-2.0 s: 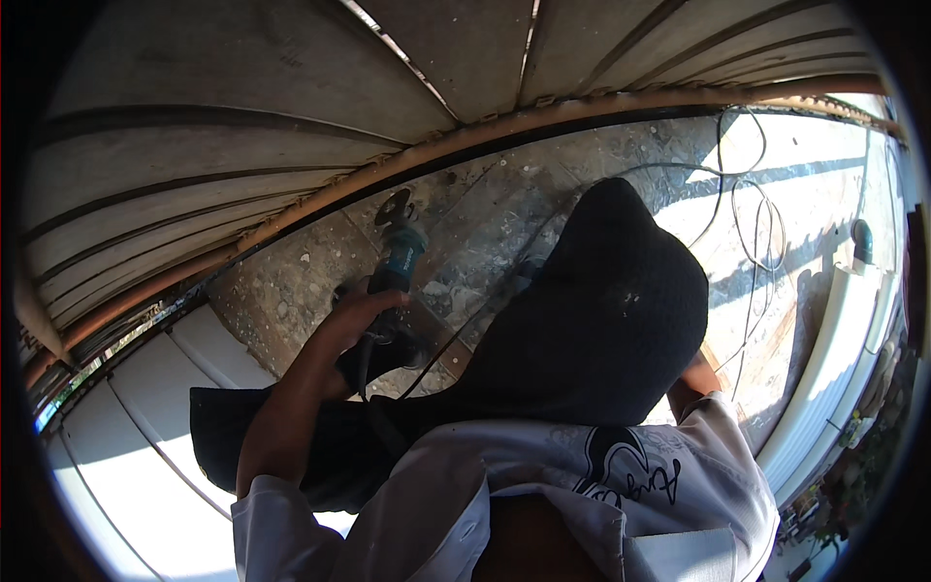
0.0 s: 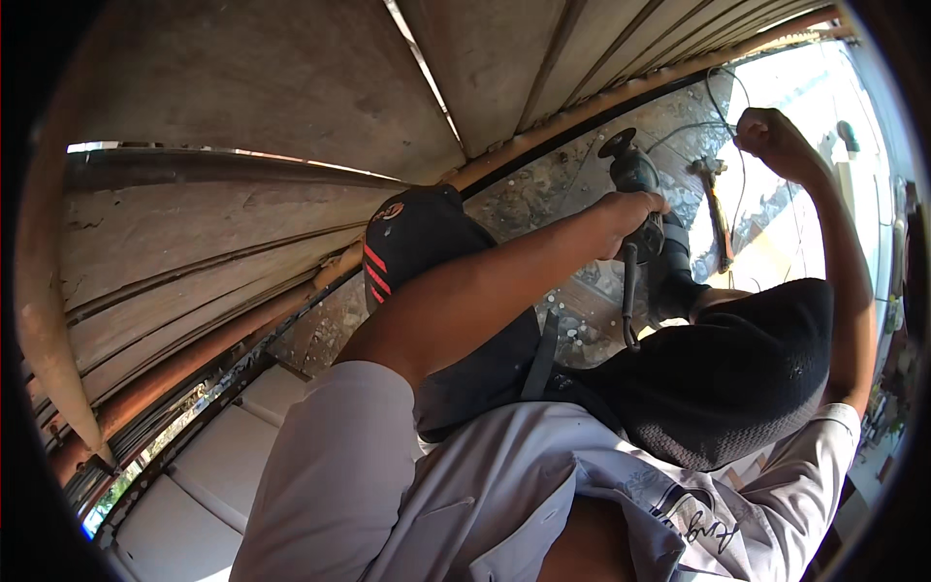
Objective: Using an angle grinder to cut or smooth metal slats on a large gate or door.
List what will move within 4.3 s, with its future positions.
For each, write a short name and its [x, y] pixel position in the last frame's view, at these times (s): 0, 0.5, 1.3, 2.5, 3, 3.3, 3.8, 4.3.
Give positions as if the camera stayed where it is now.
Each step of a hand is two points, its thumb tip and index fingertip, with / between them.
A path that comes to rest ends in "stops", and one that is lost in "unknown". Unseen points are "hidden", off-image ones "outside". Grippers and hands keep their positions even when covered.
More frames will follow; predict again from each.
teal corded angle grinder: [636, 182] [636, 181] [629, 148] [580, 174] [545, 173] [525, 167] [512, 164] [512, 158]
left hand: [663, 209]/[655, 218] [674, 193]/[661, 201] [645, 203]/[612, 165] [531, 180]/[534, 172] [498, 209]/[502, 198] [494, 221]/[471, 185] [494, 210]/[472, 176] [497, 200]/[477, 172]
right hand: [738, 144]/[746, 144] [728, 128]/[745, 128] [643, 136]/[619, 135] [579, 147]/[574, 150] [538, 153]/[538, 164] [507, 157]/[519, 170] [484, 160]/[497, 176] [486, 153]/[498, 169]

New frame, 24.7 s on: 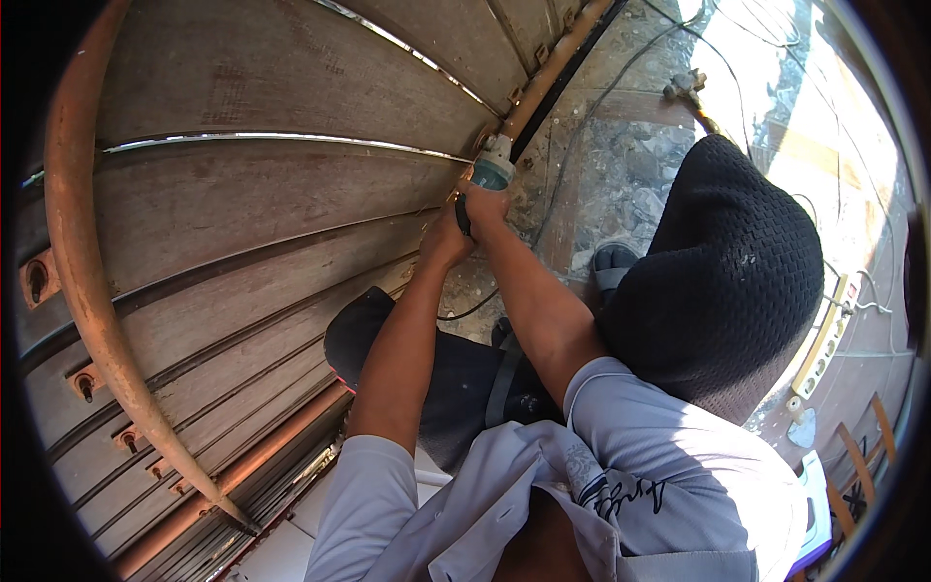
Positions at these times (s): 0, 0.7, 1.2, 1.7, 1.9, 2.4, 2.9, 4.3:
teal corded angle grinder: [489, 176] [488, 215] [464, 228] [459, 229] stops
left hand: [481, 233]/[459, 202] [476, 272]/[455, 246] [460, 279]/[432, 259] [459, 277]/[433, 262] [455, 279]/[431, 261] [459, 282]/[439, 261] [455, 283]/[432, 260] [450, 286]/[427, 256]
right hand: [460, 185]/[479, 191] [455, 223]/[476, 231] [432, 238]/[458, 242] [431, 238]/[463, 241] [427, 239]/[457, 241] [432, 237]/[455, 241] [429, 240]/[449, 244] [427, 240]/[448, 246]

